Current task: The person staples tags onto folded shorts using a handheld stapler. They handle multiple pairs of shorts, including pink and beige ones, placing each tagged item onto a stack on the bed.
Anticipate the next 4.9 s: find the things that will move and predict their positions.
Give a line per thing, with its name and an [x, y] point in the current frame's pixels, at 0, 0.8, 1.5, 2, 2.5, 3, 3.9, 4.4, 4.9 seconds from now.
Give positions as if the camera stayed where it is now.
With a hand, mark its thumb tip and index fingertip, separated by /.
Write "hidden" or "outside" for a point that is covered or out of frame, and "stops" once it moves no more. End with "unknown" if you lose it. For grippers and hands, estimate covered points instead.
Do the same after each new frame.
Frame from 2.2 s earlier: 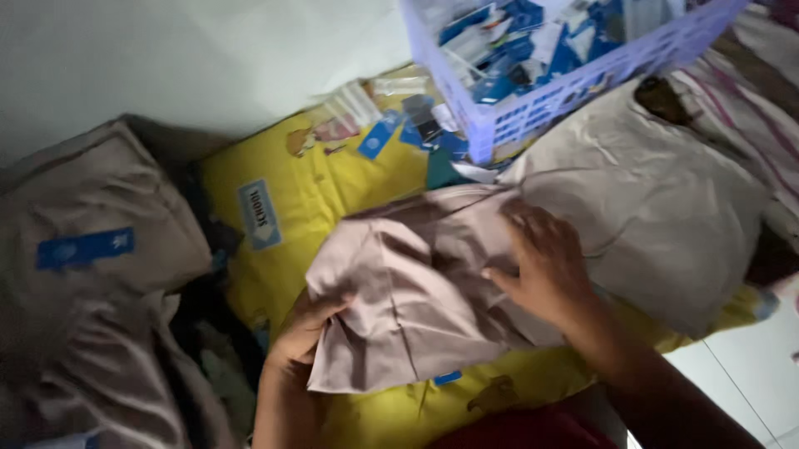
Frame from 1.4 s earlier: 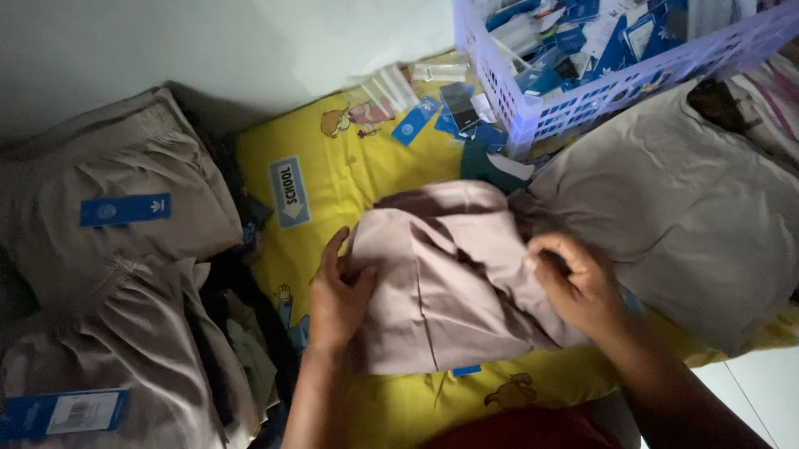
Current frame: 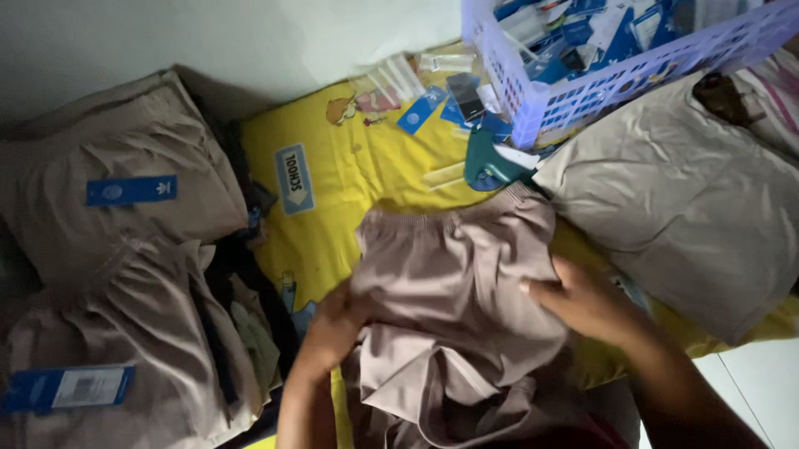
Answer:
pink shorts: [452, 306] [393, 185] [390, 207] [345, 113] [392, 221] [383, 199] [390, 219] [398, 247] [382, 235]
left hand: [382, 305]/[385, 285] [306, 234]/[279, 206] [323, 224]/[232, 175] [263, 227]/[187, 184] [346, 320]/[308, 273] [272, 271]/[269, 257] [312, 303]/[326, 288] [312, 223]/[299, 231] [276, 211]/[244, 188]
right hand: [523, 293]/[528, 286] [485, 151]/[491, 115] [466, 150]/[461, 105] [475, 127]/[487, 58] [476, 278]/[467, 233] [519, 187]/[510, 165] [494, 255]/[477, 253] [445, 190]/[432, 157] [417, 150]/[409, 115]

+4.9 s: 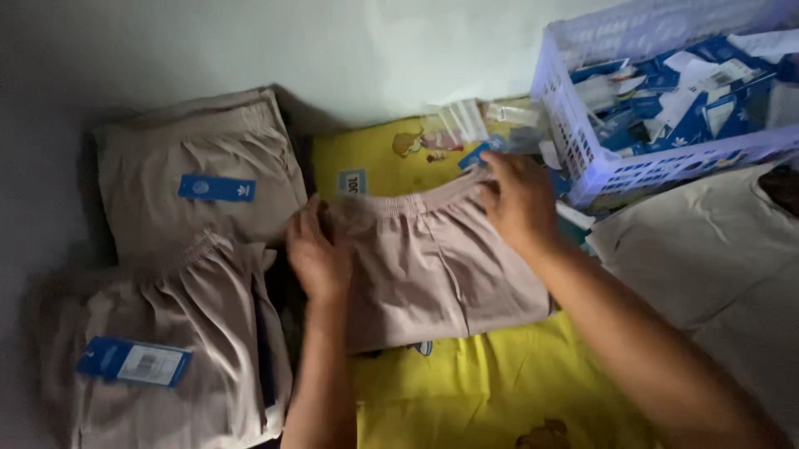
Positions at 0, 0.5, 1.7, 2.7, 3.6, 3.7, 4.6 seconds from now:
blue hang tag: [481, 153] [481, 153] [481, 153] [455, 154] [480, 282] [479, 281] [481, 274]
green tagging gun: [571, 222] [571, 222] [571, 222] [571, 222] [571, 222] [571, 222] [540, 211]
left hand: [338, 228]/[316, 202] [431, 288]/[427, 276] [458, 273]/[456, 269] [457, 279]/[456, 272] [450, 282]/[457, 273] [457, 288]/[457, 274] [452, 286]/[452, 270]
right hand: [481, 194]/[482, 162] [452, 282]/[461, 276] [466, 271]/[465, 269] [457, 162]/[453, 156] [464, 279]/[466, 265] [465, 277]/[461, 264] [542, 241]/[555, 210]

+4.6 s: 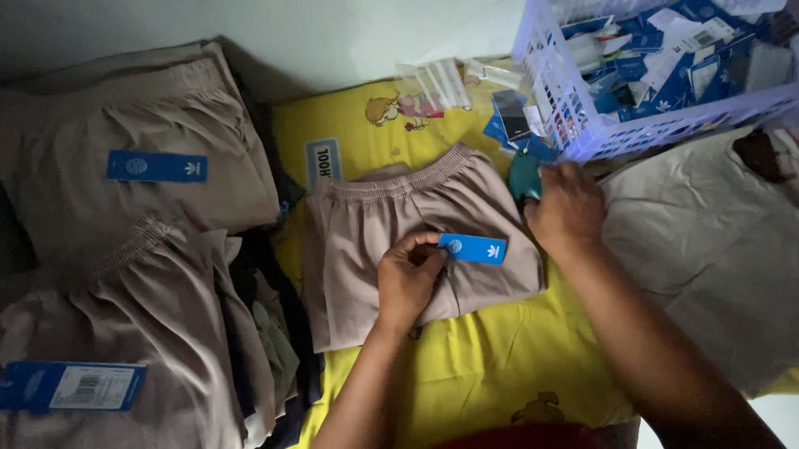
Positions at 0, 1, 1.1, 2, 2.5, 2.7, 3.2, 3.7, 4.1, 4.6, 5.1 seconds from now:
pink shorts: [418, 247] [410, 246] [409, 246] [408, 244] [409, 243] [409, 243] [409, 242] [413, 244] [421, 247] [419, 247] [402, 252]
blue hang tag: [473, 248] [460, 244] [460, 244] [457, 243] hidden hidden hidden [465, 245] [475, 247] [473, 246] [461, 247]
green tagging gun: [528, 178] [487, 266] [488, 267] [478, 264] [478, 262] [481, 263] [484, 265] [498, 267] [546, 225] [570, 226] [570, 226]
left hand: [443, 263]/[441, 245] [445, 261]/[444, 244] [445, 261]/[444, 243] [447, 262]/[451, 246] [449, 268]/[460, 242] [441, 276]/[461, 241] [441, 276]/[461, 239] [450, 262]/[448, 239] [446, 260]/[440, 234] [357, 256]/[320, 246] [349, 258]/[330, 245]
right hand: [531, 209]/[545, 177] [495, 264]/[474, 244] [493, 269]/[477, 251] [499, 274]/[473, 247] [476, 253]/[471, 241] [476, 260]/[478, 242] [473, 265]/[486, 251] [494, 268]/[497, 250] [569, 253]/[564, 212] [490, 213]/[490, 188] [442, 216]/[456, 189]

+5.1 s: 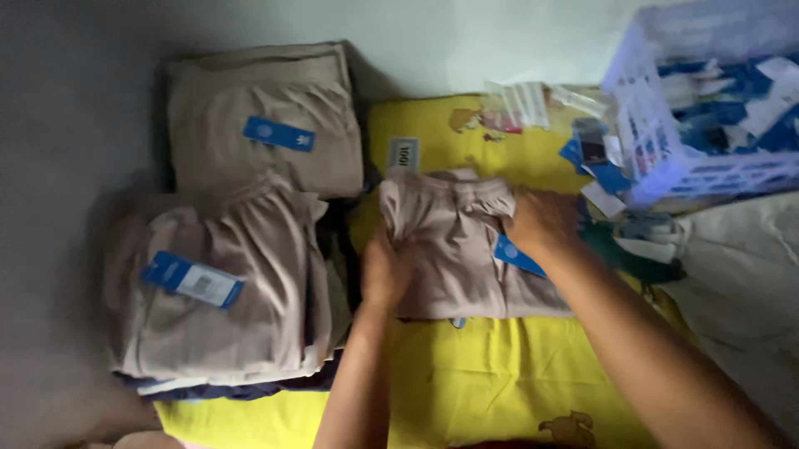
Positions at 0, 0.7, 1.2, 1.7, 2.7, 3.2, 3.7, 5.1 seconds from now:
pink shorts: [462, 249] [458, 233] [402, 185] [291, 126] [278, 123] [287, 131] [276, 129] [266, 124]
blue hang tag: [519, 256] [511, 258] [456, 230] [335, 160] [274, 144] [298, 156] stops
left hand: [414, 243]/[399, 230] [391, 242]/[389, 240] [332, 177]/[329, 167] [178, 128]/[171, 130] [189, 109]/[195, 94] [229, 120]/[195, 68] [235, 128]/[201, 79] [507, 341]/[505, 303]
right hand: [506, 224]/[524, 203] [501, 213]/[513, 187] [451, 168]/[454, 136] [318, 91]/[331, 62] [254, 109]/[241, 60] [262, 106]/[274, 70] [292, 110]/[293, 77] [543, 328]/[538, 309]

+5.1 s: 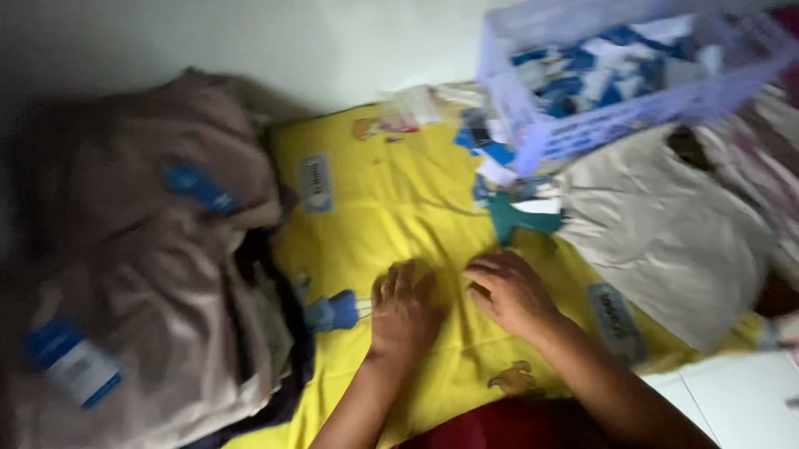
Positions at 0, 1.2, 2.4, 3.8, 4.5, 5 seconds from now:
light beige shorts with red logo: [662, 231] [561, 273] [406, 247] [414, 260] [433, 312] [417, 287]
left hand: [445, 317]/[435, 284] [480, 223]/[505, 242] [360, 260]/[311, 247] [332, 338]/[337, 327] [359, 309]/[350, 322] [320, 224]/[307, 221]
right hand: [471, 296]/[464, 280] [538, 350]/[524, 328] [484, 268]/[490, 229] [511, 264]/[513, 255] [496, 275]/[508, 281] [467, 184]/[474, 187]

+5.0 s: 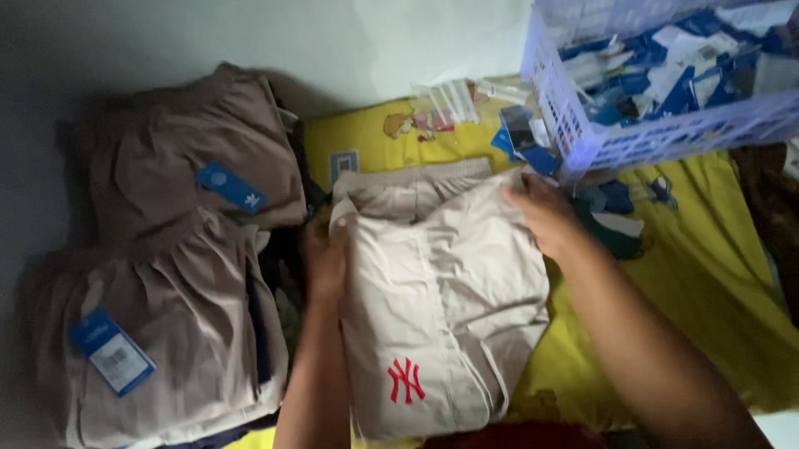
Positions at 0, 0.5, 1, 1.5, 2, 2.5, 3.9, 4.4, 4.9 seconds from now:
light beige shorts with red logo: [439, 299] [432, 271] [424, 240] [437, 185] [438, 262] [444, 259] [440, 236] stops
white paper tag: [537, 180] [537, 180] [537, 180] [537, 180] [537, 180] [537, 180] [537, 180] [510, 168] [482, 172]
left hand: [345, 226]/[333, 221] [338, 236]/[308, 212] [322, 214]/[318, 190] [323, 235]/[317, 227] [355, 347]/[373, 330] [387, 241]/[354, 241] [406, 244]/[406, 244] stops
right hand: [501, 192]/[509, 194] [519, 202]/[537, 146] [523, 173]/[525, 158] [561, 176]/[557, 174] [553, 314]/[534, 314] [472, 224]/[501, 199] [441, 239]/[446, 213] [526, 184]/[529, 188] [497, 174]/[494, 170]

